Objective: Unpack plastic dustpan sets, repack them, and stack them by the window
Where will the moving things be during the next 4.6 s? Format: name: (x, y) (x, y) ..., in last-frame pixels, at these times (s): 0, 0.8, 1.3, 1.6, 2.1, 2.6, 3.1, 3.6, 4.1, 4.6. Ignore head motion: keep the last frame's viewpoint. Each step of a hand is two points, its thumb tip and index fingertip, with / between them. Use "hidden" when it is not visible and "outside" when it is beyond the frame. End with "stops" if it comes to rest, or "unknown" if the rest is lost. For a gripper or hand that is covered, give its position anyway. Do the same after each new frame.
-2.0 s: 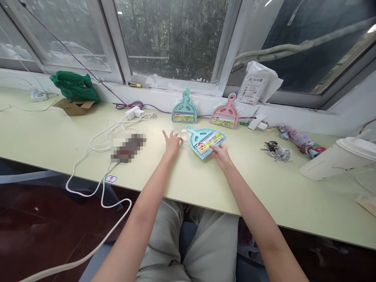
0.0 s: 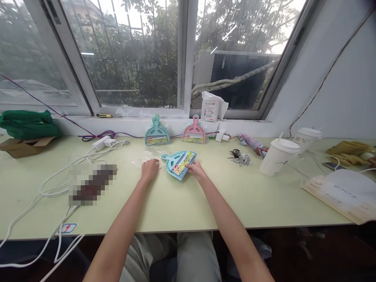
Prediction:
teal dustpan and brush set with label: (179, 164) (175, 166) (173, 167) (174, 160) (172, 166) (172, 170) (172, 165) (173, 162) (174, 160) (177, 158)
clear plastic bag: (146, 159) (143, 157) (154, 155) (151, 146) (143, 157) (145, 160) (156, 146) (156, 148) (161, 151) (169, 153)
left hand: (158, 164)/(160, 162) (149, 161)/(152, 155) (157, 160)/(161, 155) (152, 153)/(134, 153) (151, 166)/(151, 158) (146, 162)/(150, 161) (155, 157)/(157, 155) (150, 156)/(143, 155) (165, 164)/(169, 159) (171, 169)/(173, 160)
right hand: (184, 165)/(186, 161) (181, 168)/(181, 164) (176, 167)/(178, 165) (177, 164)/(179, 162) (178, 169)/(178, 165) (179, 170)/(179, 167) (176, 168)/(179, 165) (177, 168)/(180, 165) (179, 166)/(185, 158) (181, 165)/(197, 154)

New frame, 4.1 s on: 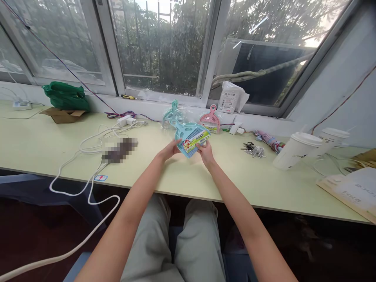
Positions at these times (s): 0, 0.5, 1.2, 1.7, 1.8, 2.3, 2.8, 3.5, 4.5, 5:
teal dustpan and brush set with label: (190, 138) (194, 137) (195, 136) (189, 137) (192, 136) (195, 133) (188, 136) (211, 127) (190, 136) (197, 132)
clear plastic bag: (179, 128) (187, 131) (192, 131) (185, 133) (188, 131) (191, 128) (183, 131) (209, 124) (189, 135) (196, 132)
left hand: (182, 139)/(185, 137) (188, 143)/(189, 138) (176, 131)/(168, 124) (185, 141)/(186, 140) (186, 141)/(188, 138) (193, 142)/(194, 140) (192, 137)/(196, 130) (198, 131)/(190, 121) (174, 123)/(189, 119) unknown
right hand: (195, 143)/(200, 138) (196, 143)/(212, 137) (198, 141)/(216, 134) (193, 144)/(206, 132) (195, 143)/(208, 133) (198, 139)/(211, 133) (194, 142)/(208, 130) (214, 134)/(235, 133) (197, 141)/(210, 129) (202, 137)/(221, 137)

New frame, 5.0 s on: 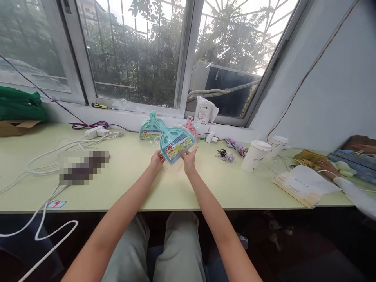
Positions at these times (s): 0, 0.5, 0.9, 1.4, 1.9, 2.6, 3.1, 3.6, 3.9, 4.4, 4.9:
teal dustpan and brush set with label: (176, 143) (184, 139) (171, 142) (170, 153) (172, 156) (179, 151) (176, 147) (157, 137) (153, 131) stops
clear plastic bag: (175, 143) (184, 139) (171, 143) (170, 153) (172, 156) (179, 151) (175, 147) (157, 137) (153, 131) stops
right hand: (180, 148)/(198, 146) (185, 147)/(204, 148) (199, 151)/(199, 138) (185, 154)/(182, 155) (186, 155)/(185, 157) (192, 155)/(194, 152) (185, 154)/(190, 150) (167, 144)/(166, 140) (164, 139)/(165, 131) (163, 138)/(165, 128) (159, 134)/(159, 126)

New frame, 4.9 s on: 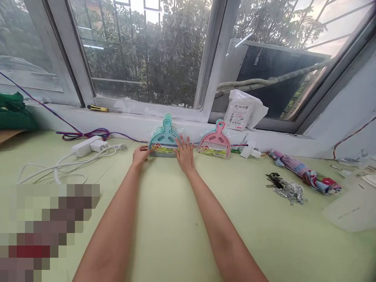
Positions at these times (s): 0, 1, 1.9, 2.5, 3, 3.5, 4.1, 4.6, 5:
pink dustpan: (215, 143) (220, 145) (194, 180) (190, 171) (196, 177) (224, 169) (206, 188) (212, 191) (206, 189)
pink brush with white bristles: (215, 142) (220, 144) (194, 182) (190, 173) (196, 178) (224, 170) (203, 192) (207, 195) (204, 194)
colorful paper label card: (213, 151) (219, 156) outside hidden hidden hidden hidden hidden hidden
clear plastic bag: (215, 141) (220, 144) (195, 187) (190, 183) (179, 186) (118, 189) stops
left hand: (153, 149)/(149, 147) (136, 148)/(125, 141) (185, 186)/(181, 189) (185, 190)/(177, 175) (169, 179)/(171, 174) (161, 178)/(164, 175) (203, 194)/(201, 180) (205, 198)/(206, 180) (199, 196)/(200, 178)
right hand: (175, 149)/(175, 138) (237, 154)/(236, 150) (220, 194)/(216, 191) (209, 190)/(206, 193) (214, 191)/(216, 185) (234, 186)/(237, 181) (216, 192)/(211, 182) (220, 188)/(221, 188) (217, 187)/(217, 188)

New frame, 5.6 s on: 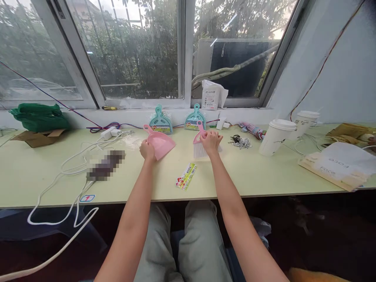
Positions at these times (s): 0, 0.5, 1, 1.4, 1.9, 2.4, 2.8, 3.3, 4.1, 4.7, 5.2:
pink dustpan: (160, 144) (170, 150) (193, 152) (190, 153) (190, 152) (186, 146) (163, 140) (165, 145) (170, 147) (176, 148) (177, 149)
pink brush with white bristles: (201, 143) (208, 152) (195, 151) (191, 152) (190, 151) (186, 147) (163, 140) (165, 145) (170, 147) (176, 147) (177, 147)
colorful paper label card: (186, 175) (186, 175) (186, 175) (186, 175) (186, 175) (186, 175) (186, 175) (177, 165) (172, 158) (177, 153) (176, 154)
left hand: (149, 143)/(150, 140) (156, 145)/(155, 148) (183, 151)/(183, 151) (177, 151)/(180, 152) (176, 152)/(180, 155) (184, 143)/(184, 140) (160, 140)/(158, 139) (160, 143)/(159, 142) (165, 143)/(165, 142) (175, 151)/(174, 144) (175, 153)/(175, 146)
right hand: (201, 135)/(203, 136) (203, 144)/(206, 146) (188, 148)/(189, 148) (183, 151)/(183, 151) (183, 151)/(183, 153) (185, 140)/(185, 139) (191, 172)/(185, 164) (178, 160)/(176, 155) (185, 150)/(184, 150) (187, 148)/(187, 147) (188, 148)/(188, 147)

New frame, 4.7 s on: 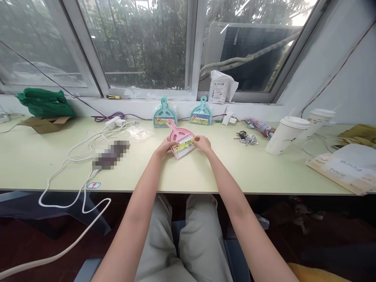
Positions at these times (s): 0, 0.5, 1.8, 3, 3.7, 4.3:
pink dustpan: (182, 141) (182, 142) (186, 136) (189, 135) (186, 142) (184, 134)
pink brush with white bristles: (181, 139) (182, 140) (185, 135) (188, 134) (185, 143) (182, 134)
colorful paper label card: (184, 146) (185, 147) (190, 138) (193, 138) (192, 142) (187, 137)
clear plastic bag: (139, 133) (139, 133) (141, 135) (169, 143) (159, 141) (166, 127)
left hand: (180, 144)/(180, 137) (180, 146)/(180, 138) (158, 142)/(159, 141) (174, 147)/(176, 146) (159, 141)/(164, 138) (172, 133)/(172, 130)
right hand: (192, 141)/(193, 141) (193, 141)/(193, 141) (191, 138)/(193, 135) (196, 138)/(196, 135) (196, 141)/(195, 139) (189, 136)/(190, 133)

